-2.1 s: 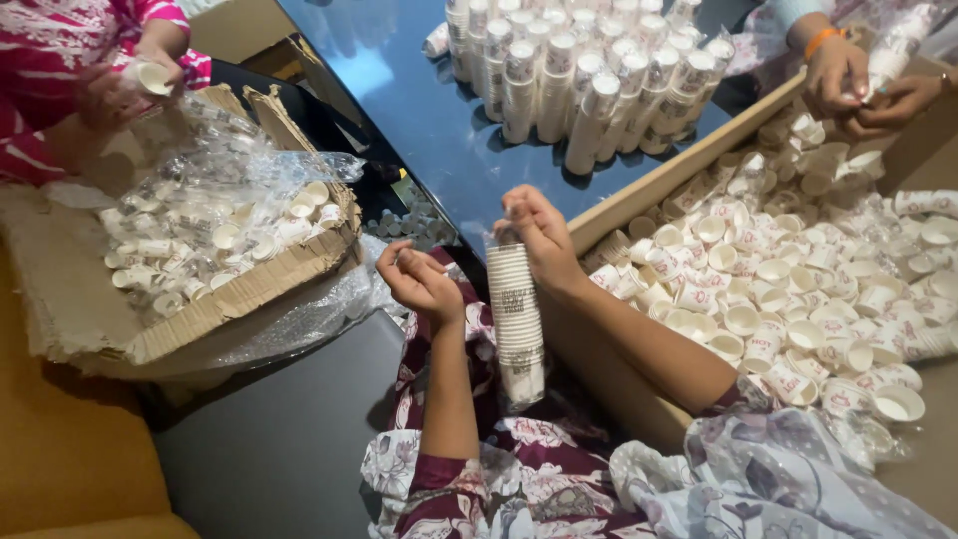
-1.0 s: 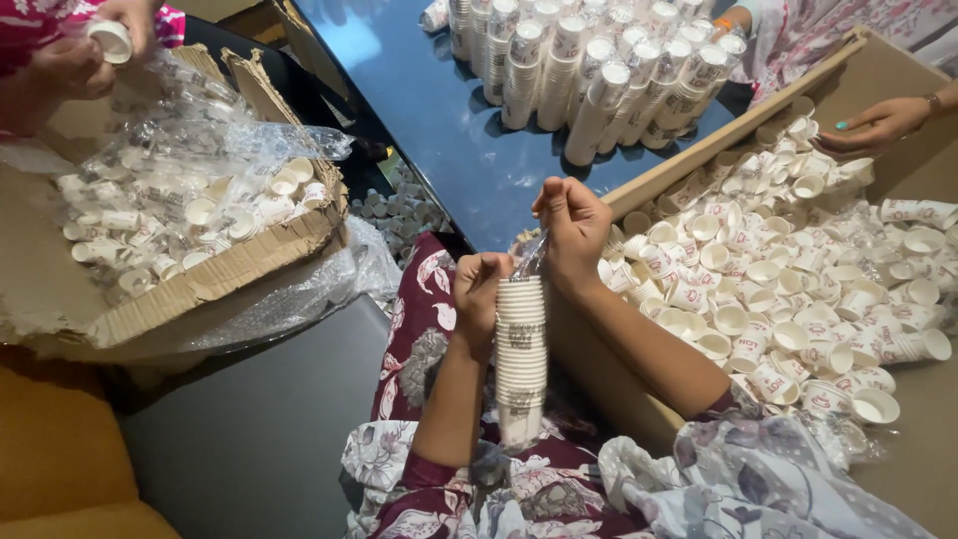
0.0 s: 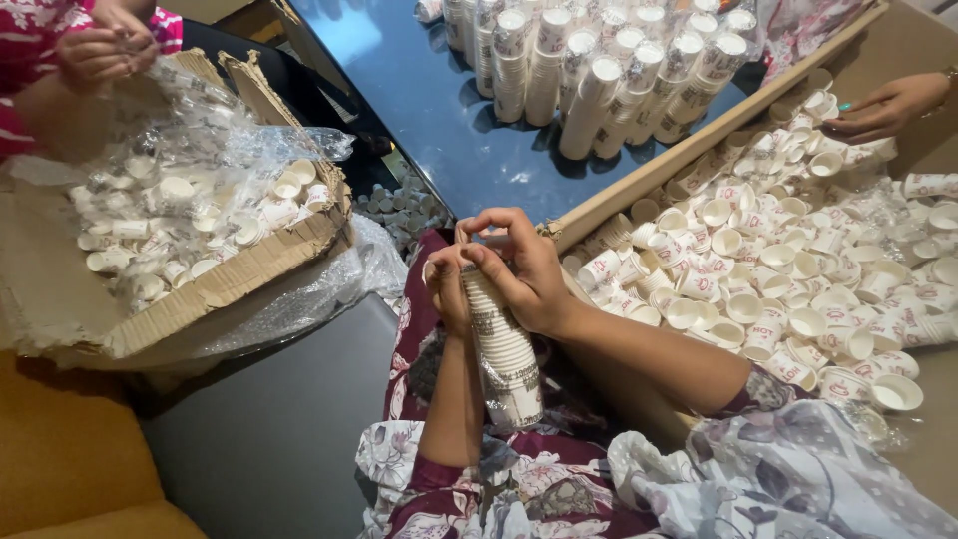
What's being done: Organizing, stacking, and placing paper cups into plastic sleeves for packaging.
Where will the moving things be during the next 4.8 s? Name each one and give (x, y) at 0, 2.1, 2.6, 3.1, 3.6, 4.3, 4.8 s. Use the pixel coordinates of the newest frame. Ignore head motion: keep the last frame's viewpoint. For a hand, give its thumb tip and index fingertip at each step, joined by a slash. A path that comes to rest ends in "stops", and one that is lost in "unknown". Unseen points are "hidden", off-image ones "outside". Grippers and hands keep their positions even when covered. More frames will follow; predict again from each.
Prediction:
stack of white paper cups with red print: hidden hidden hidden hidden (662, 293) (658, 287) (643, 230)
left hand: (438, 262)/(475, 261) (653, 295)/(615, 264) (635, 289)/(618, 253) (669, 295)/(649, 261) (650, 269)/(646, 264) (643, 267)/(641, 262) (623, 251)/(618, 250)

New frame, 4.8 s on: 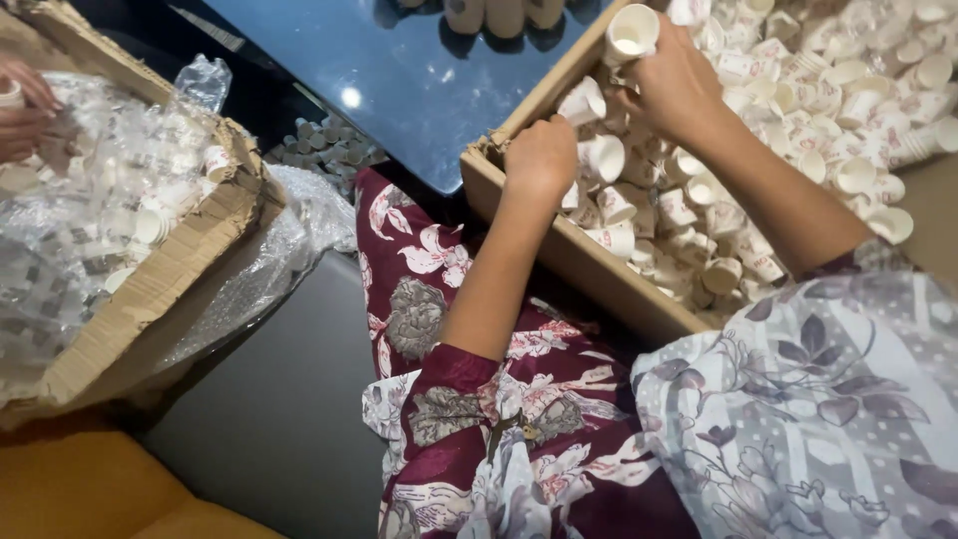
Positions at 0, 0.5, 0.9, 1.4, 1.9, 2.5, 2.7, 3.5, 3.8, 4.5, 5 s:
stack of white paper cups with red print: (578, 108) (583, 103) (590, 97) (559, 77) (561, 89) (586, 105) (589, 111) (598, 122) (594, 107) (612, 124) (621, 115)
stack of nested paper cups: hidden hidden hidden hidden hidden (691, 65) (671, 80) hidden hidden hidden hidden
left hand: (560, 139)/(556, 138) (547, 134)/(542, 127) (583, 108)/(564, 42) (569, 97)/(547, 50) (575, 95)/(546, 66) (586, 113)/(584, 80) (592, 126)/(587, 86) (628, 145)/(601, 80) (614, 116)/(591, 83) (629, 137)/(605, 114) (633, 127)/(618, 110)
right hand: (618, 107)/(621, 82) (547, 190)/(535, 181) (586, 122)/(589, 64) (582, 98)/(581, 73) (560, 196)/(548, 158) (760, 12)/(675, 42) (724, 22)/(655, 58) (637, 49)/(594, 90) (590, 97)/(591, 58) (653, 79)/(656, 80) (597, 128)/(609, 97)

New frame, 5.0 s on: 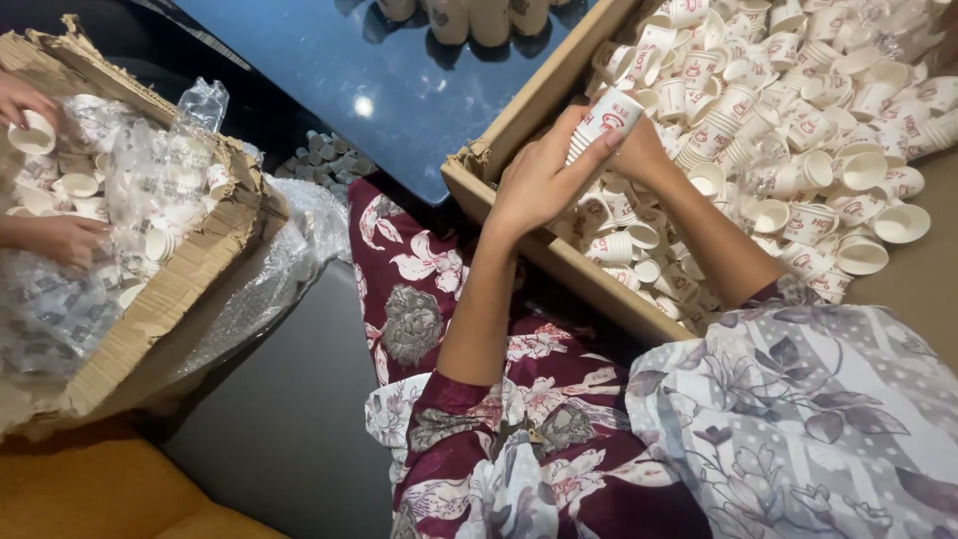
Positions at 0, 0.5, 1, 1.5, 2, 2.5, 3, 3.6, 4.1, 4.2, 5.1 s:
stack of white paper cups with red print: (602, 129) (608, 130) (585, 99) (588, 112) (608, 138) (606, 112) (613, 116) (602, 109) (612, 109) stops
short stack of paper cups: hidden hidden hidden (637, 118) (656, 105) hidden hidden hidden hidden hidden hidden
left hand: (613, 141)/(599, 123) (614, 140)/(602, 122) (586, 107)/(584, 79) (584, 112)/(587, 92) (617, 149)/(608, 107) (599, 132)/(590, 74) (604, 138)/(599, 81) (595, 130)/(581, 65) (599, 130)/(593, 69) stops
right hand: (585, 137)/(594, 105) (659, 57)/(653, 32) (638, 66)/(619, 27) (626, 135)/(643, 117) (654, 136)/(637, 77) (646, 96)/(651, 82) (648, 85)/(669, 46) (651, 66)/(654, 27) (649, 103)/(659, 92) (654, 106)/(661, 95) (707, 45)/(693, 33)

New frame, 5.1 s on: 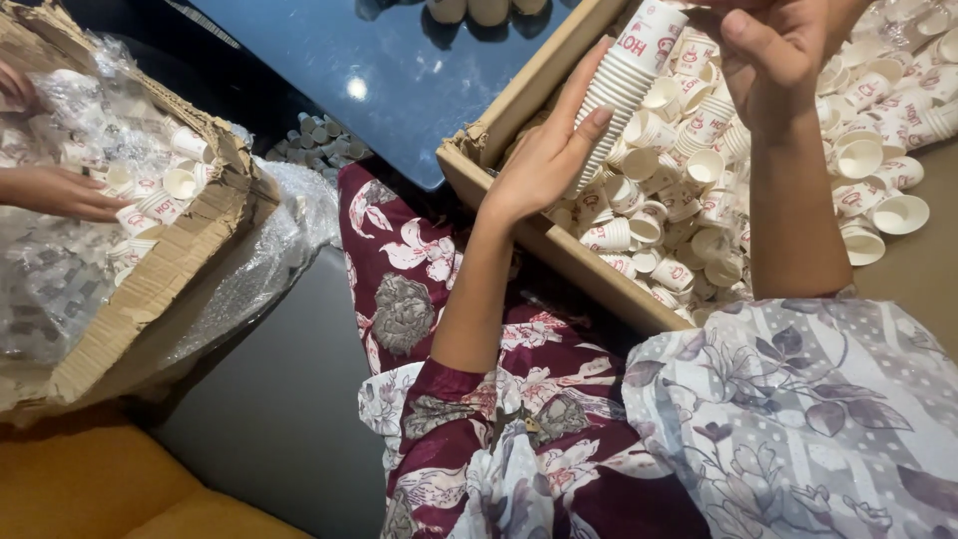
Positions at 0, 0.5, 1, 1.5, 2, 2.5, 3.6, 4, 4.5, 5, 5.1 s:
stack of white paper cups with red print: (621, 93) (625, 88) (622, 97) (637, 107) (636, 111) (627, 112) (387, 28) (412, 53) (402, 63) stops
white paper cup: hidden hidden (719, 8) (672, 64) hidden hidden hidden hidden hidden hidden hidden
left hand: (606, 110)/(600, 43) (608, 112)/(603, 45) (606, 122)/(604, 58) (617, 139)/(617, 72) (633, 191)/(624, 66) (636, 199)/(618, 67) (452, 72)/(349, 33) (461, 94)/(383, 46) (435, 102)/(338, 65) (515, 133)/(471, 92) (584, 139)/(522, 76)
right hand: (726, 19)/(712, 6) (643, 94)/(642, 65) (746, 16)/outside (693, 77)/(703, 72) (683, 71)/(694, 53) (671, 69)/(677, 44) (869, 96)/(881, 78) (785, 167)/(783, 127) (774, 174)/(765, 158) (814, 70)/(803, 80) (802, 59)/(790, 69)

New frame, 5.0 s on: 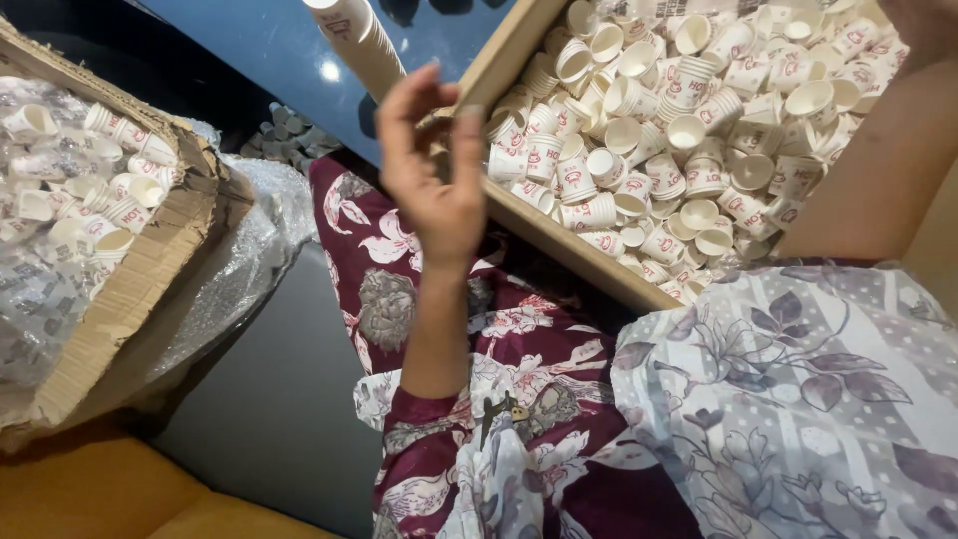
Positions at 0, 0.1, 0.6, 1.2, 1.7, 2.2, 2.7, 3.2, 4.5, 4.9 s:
clear printed plastic sleeve: hidden (663, 20) (608, 60) (631, 84) (676, 142) (591, 231) (573, 217) (460, 235) (255, 77) outside
left hand: (467, 109)/(414, 69) (539, 106)/(464, 45) (476, 107)/(463, 96) (482, 129)/(449, 110) (499, 156)/(400, 65) (504, 169)/(451, 82) (469, 148)/(429, 93) (457, 124)/(416, 94) (301, 50)/(226, 48) (266, 28)/(275, 45)
right hand: outside/(776, 11) outside/(759, 1) outside outside (529, 128)/(511, 119) (503, 144)/(497, 119) (504, 134)/(501, 122) (477, 81)/(476, 66) outside outside

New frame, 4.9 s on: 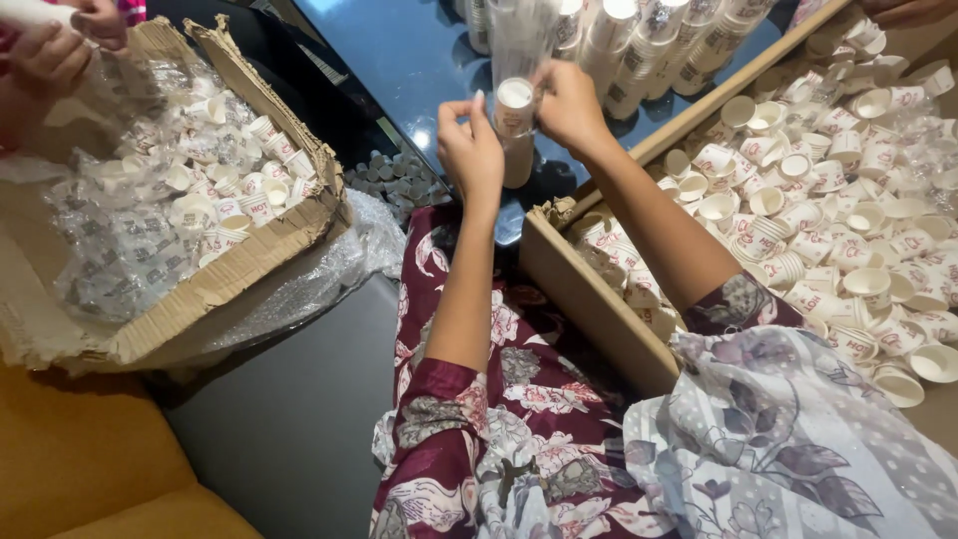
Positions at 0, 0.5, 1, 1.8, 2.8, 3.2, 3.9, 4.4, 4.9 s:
stack of white paper cups with red print: (515, 132) (492, 126) (515, 233) (568, 359) (525, 320) (542, 356) (503, 342) (508, 347) (525, 348)
clear printed plastic sleeve: (518, 67) (482, 105) (514, 233) (563, 355) (529, 318) (544, 351) (504, 341) (510, 345) (527, 347)
left hand: (479, 99)/(475, 112) (479, 154)/(458, 147) (470, 176)/(457, 179) (405, 276)/(412, 267) (454, 265)/(489, 244) (493, 267)/(515, 286) (404, 279)/(459, 292) (404, 292)/(469, 268) (492, 285)/(507, 261)
right hand: (530, 86)/(535, 90) (519, 139)/(523, 143) (483, 138)/(480, 157) (471, 281)/(477, 295) (517, 195)/(514, 202) (537, 184)/(528, 203) (462, 272)/(462, 241) (463, 263)/(466, 227) (495, 225)/(483, 204)

